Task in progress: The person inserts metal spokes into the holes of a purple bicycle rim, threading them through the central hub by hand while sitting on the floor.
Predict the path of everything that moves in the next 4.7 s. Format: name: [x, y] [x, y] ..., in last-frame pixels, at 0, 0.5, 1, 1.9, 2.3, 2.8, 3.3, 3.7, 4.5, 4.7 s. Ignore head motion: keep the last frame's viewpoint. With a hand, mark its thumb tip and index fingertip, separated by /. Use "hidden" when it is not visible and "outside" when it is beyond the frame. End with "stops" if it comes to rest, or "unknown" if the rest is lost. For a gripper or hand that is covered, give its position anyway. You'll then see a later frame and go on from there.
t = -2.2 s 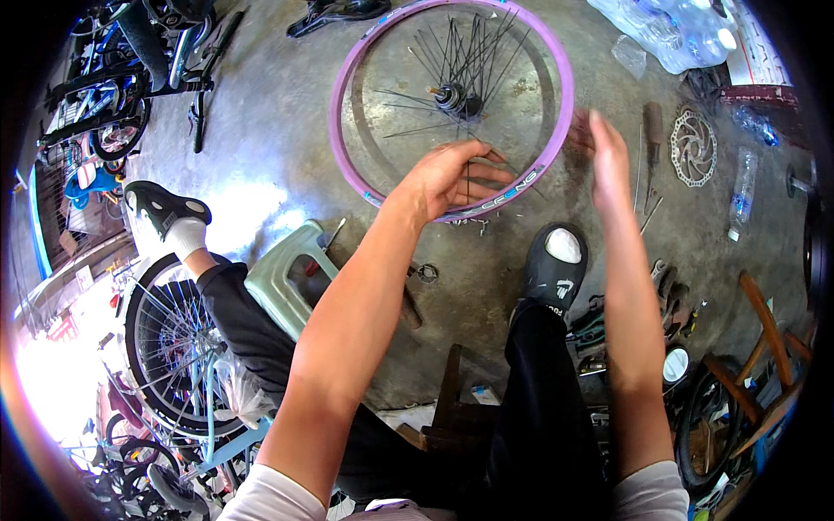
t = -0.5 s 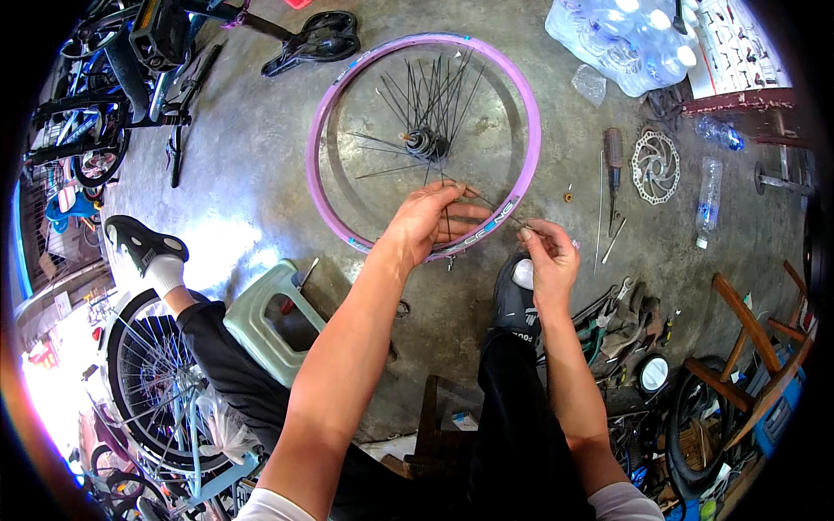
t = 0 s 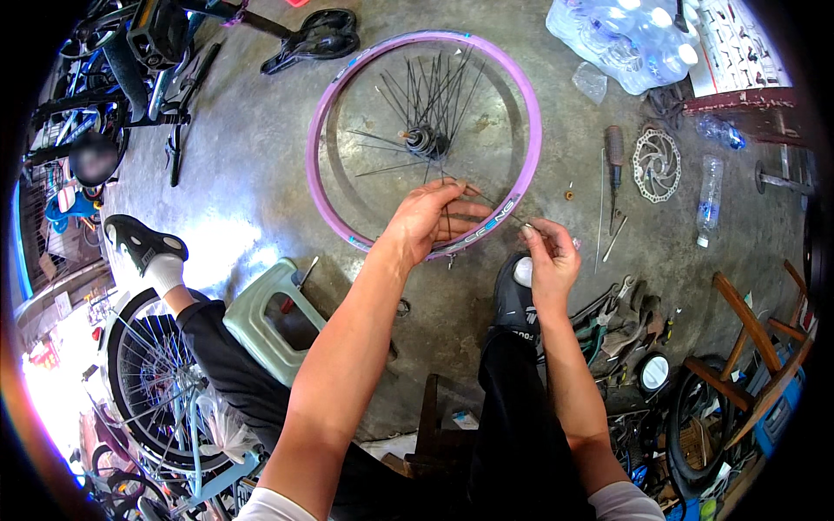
purple bicycle rim: [424, 145] [424, 145] [425, 147] [437, 135] [447, 129] stops
wheel hub with metal spokes: [425, 142] [425, 142] [426, 143] [434, 128] [441, 119] stops
left hand: [459, 186]/[473, 191] [459, 187]/[472, 193] [458, 188]/[472, 194] [478, 165]/[493, 168] [489, 149]/[506, 151] [489, 149]/[505, 152] stops
right hand: [529, 230]/[532, 225] [542, 220]/[538, 213] [543, 224]/[539, 212] [512, 236]/[507, 229] [513, 237]/[512, 226] [509, 237]/[506, 227] [510, 237]/[508, 227] [509, 238]/[507, 227] [545, 227]/[529, 238] [549, 220]/[553, 218]

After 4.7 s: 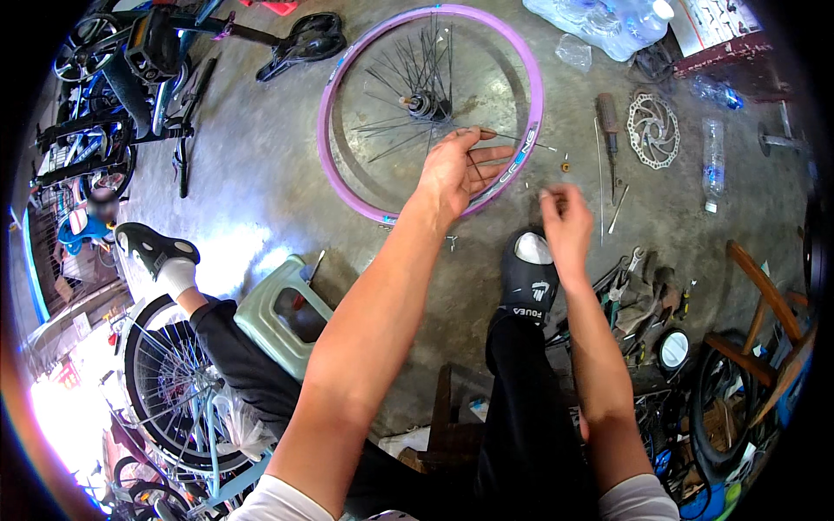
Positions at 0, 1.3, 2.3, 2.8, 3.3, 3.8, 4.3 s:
right hand: [545, 194]/[550, 192] [500, 213]/[501, 208] [505, 212]/[506, 207] [503, 214]/[505, 210] [501, 214]/[504, 212] [505, 207]/[505, 202] [507, 203]/[508, 197]

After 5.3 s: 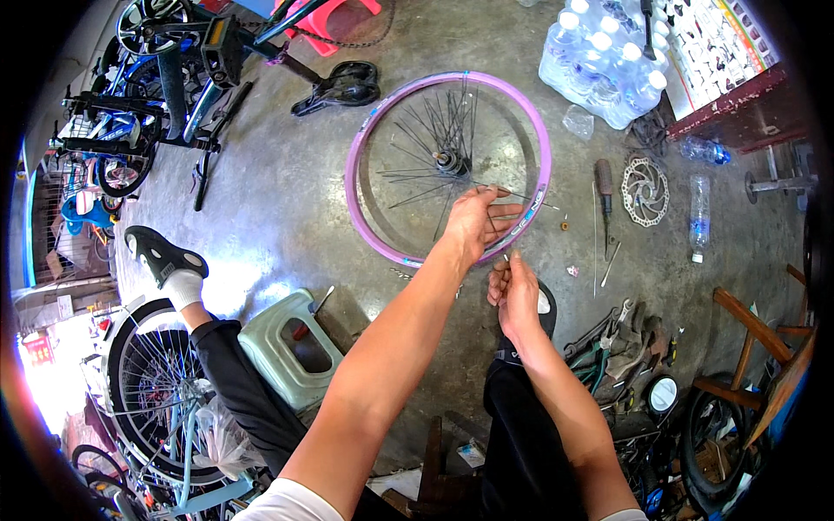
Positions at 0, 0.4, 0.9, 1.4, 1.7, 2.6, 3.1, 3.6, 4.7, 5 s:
purple bicycle rim: [447, 171] [449, 172] [440, 176] [444, 174] [446, 174] [458, 168] [480, 166] stops
left hand: [494, 189]/[505, 193] [494, 190]/[506, 195] [488, 199]/[497, 209] [499, 196]/[509, 206] [498, 199]/[506, 208] [465, 215]/[473, 224] [481, 207]/[489, 217] [475, 204]/[481, 208] [499, 163]/[497, 155] [484, 162]/[471, 153]
right hand: [515, 252]/[502, 268] [515, 254]/[499, 268] [546, 175]/[549, 176] [486, 128]/[494, 123] [519, 134]/[535, 131] [559, 177]/[559, 195] [573, 180]/[573, 197] [571, 183]/[571, 197] [570, 191]/[568, 200] [569, 191]/[567, 202]

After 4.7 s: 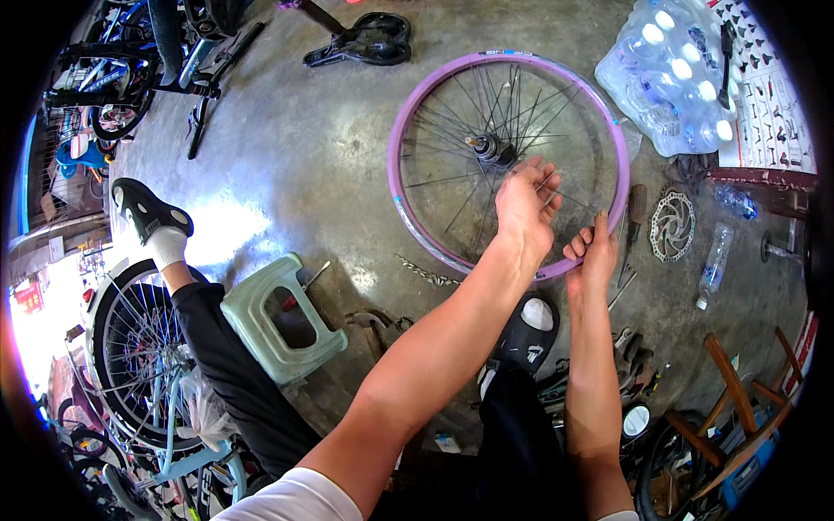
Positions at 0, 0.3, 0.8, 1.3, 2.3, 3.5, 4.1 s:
left hand: [537, 167]/[535, 155] [522, 163]/[506, 146] [515, 166]/[502, 148] [526, 169]/[518, 147] [530, 188]/[529, 170] [525, 193]/[530, 185] [538, 188]/[546, 187]
right hand: [603, 212]/[598, 221] [603, 213]/[597, 223] [599, 216]/[593, 225] [594, 219]/[589, 228] [547, 156]/[537, 155] [607, 164]/[604, 160] [579, 242]/[579, 236]

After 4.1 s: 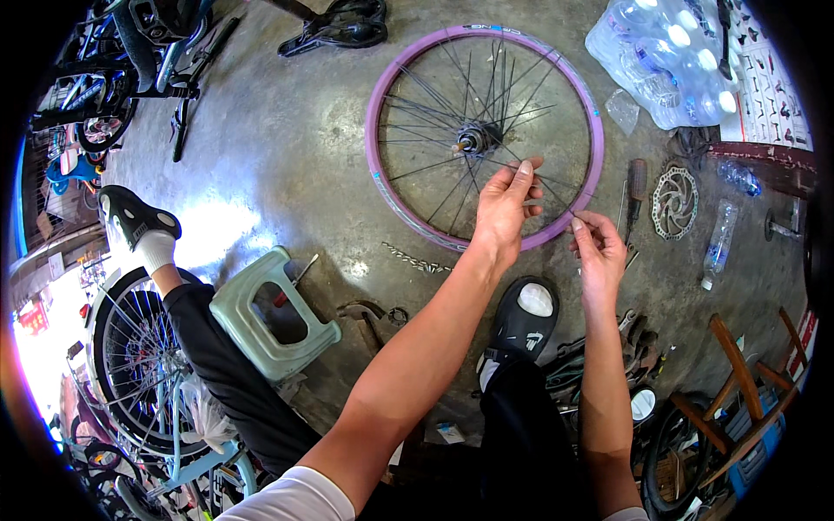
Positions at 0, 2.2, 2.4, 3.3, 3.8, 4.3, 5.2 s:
purple bicycle rim: [483, 138] [503, 142] [508, 138] [499, 130] [493, 131] [490, 136] [486, 134]
wheel hub with metal spokes: [478, 138] [493, 123] [497, 121] [508, 121] [502, 130] stops
left hand: [529, 165]/[538, 164] [546, 170]/[560, 178] [546, 172]/[557, 181] [553, 181]/[565, 188] [550, 192]/[561, 194] stops
right hand: [576, 222]/[576, 215] [610, 179]/[612, 178] [613, 149]/[612, 164] [627, 157]/[622, 191] [627, 165]/[620, 196] [619, 167]/[613, 196] [620, 165]/[614, 192]

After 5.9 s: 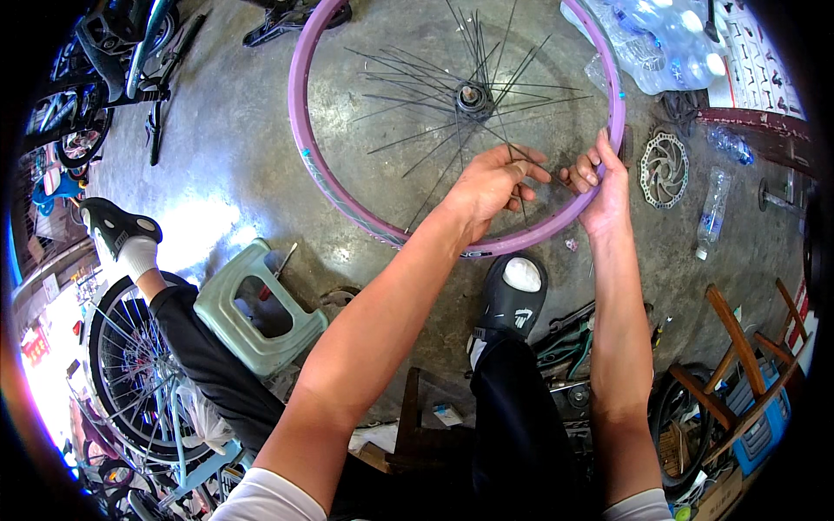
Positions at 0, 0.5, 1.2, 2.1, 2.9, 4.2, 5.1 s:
wheel hub with metal spokes: [473, 99] [474, 101] [475, 97] [468, 89] [466, 82] [465, 89] [460, 90]
small metal spoke nipple: hidden hidden hidden hidden hidden [506, 232] [564, 191]
left hand: [528, 168]/[540, 162] [528, 168]/[539, 162] [525, 169]/[538, 162] [511, 137]/[528, 154] [508, 129]/[522, 149] [504, 134]/[512, 158] [494, 136]/[502, 161]
right hand: [604, 130]/[598, 158] [604, 131]/[599, 159] [594, 117]/[588, 147] [605, 108]/[574, 132] [453, 254]/[456, 245] [509, 231]/[506, 227] [567, 195]/[571, 184]

